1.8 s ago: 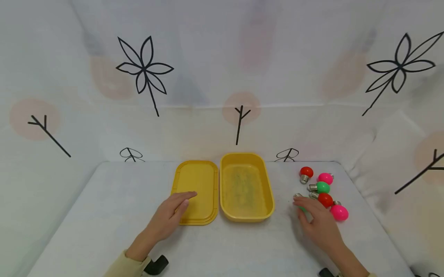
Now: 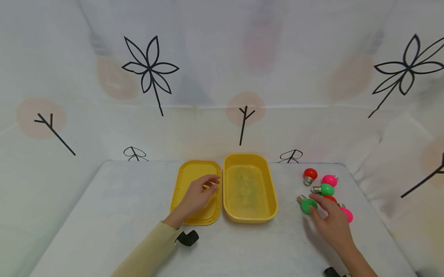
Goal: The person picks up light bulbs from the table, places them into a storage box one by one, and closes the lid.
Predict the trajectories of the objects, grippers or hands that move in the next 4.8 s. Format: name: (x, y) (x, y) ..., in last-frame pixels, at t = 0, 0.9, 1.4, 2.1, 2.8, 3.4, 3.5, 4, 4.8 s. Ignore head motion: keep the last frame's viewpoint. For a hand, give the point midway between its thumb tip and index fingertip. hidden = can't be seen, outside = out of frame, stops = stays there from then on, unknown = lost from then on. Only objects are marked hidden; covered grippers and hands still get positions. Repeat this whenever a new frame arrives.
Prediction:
left hand: (225, 182) (230, 180) (232, 180) (235, 180) (237, 178) (236, 177) (236, 178) (236, 180) (239, 182)

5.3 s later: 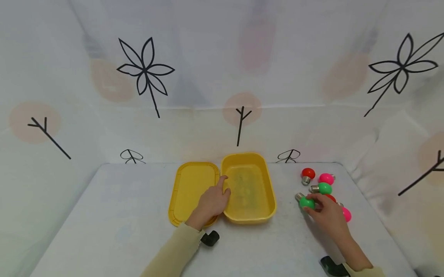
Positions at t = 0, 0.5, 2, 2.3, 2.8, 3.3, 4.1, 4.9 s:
green light bulb: (306, 202) (306, 203) (305, 201) (302, 199) (294, 191) (288, 187) (272, 181) (257, 176)
right hand: (312, 205) (313, 205) (313, 204) (310, 200) (303, 192) (296, 188) (281, 182) (265, 176)

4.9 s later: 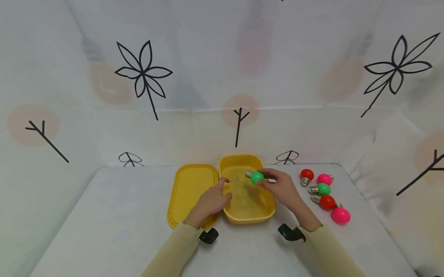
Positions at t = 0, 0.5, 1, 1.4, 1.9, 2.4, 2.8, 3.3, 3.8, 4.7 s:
green light bulb: (255, 178) (247, 173) (244, 169) (242, 167) (238, 167) (238, 170) (239, 171) (238, 174) (237, 178) (239, 179)
right hand: (264, 177) (254, 172) (252, 168) (249, 165) (245, 166) (245, 170) (245, 171) (244, 175) stops

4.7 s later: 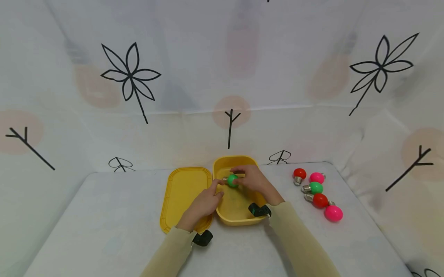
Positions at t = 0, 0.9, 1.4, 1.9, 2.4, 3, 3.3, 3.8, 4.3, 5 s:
green light bulb: (232, 181) (224, 192) stops
right hand: (238, 177) (238, 173) (238, 169) (241, 168) (252, 167) (275, 173) (291, 175) (315, 181) (327, 191) (340, 203)

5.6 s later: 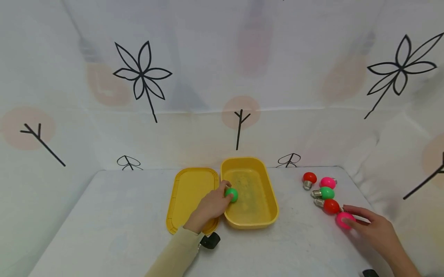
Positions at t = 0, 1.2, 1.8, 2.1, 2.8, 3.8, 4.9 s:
pink light bulb: (345, 220) (346, 221) (347, 221) (348, 219) (349, 218) (345, 217) (333, 210)
red light bulb: (330, 206) (330, 206) (330, 206) (330, 206) (330, 206) (326, 209) (316, 207)
right hand: (352, 212) (356, 220) (357, 220) (359, 217) (360, 216) (354, 215) (344, 209)

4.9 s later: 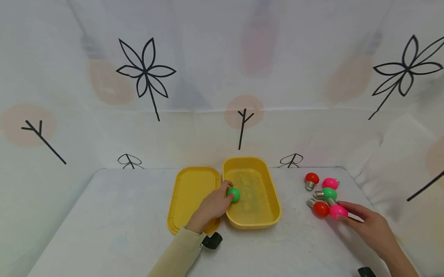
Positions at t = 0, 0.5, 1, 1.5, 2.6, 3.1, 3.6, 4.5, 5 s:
pink light bulb: (337, 211) (334, 210) (331, 208) (327, 205) (313, 199) (304, 193) (296, 188) (285, 180) (280, 178)
right hand: (347, 210) (343, 209) (340, 207) (334, 206) (320, 197) (311, 192) (302, 188) (292, 180) (286, 177)

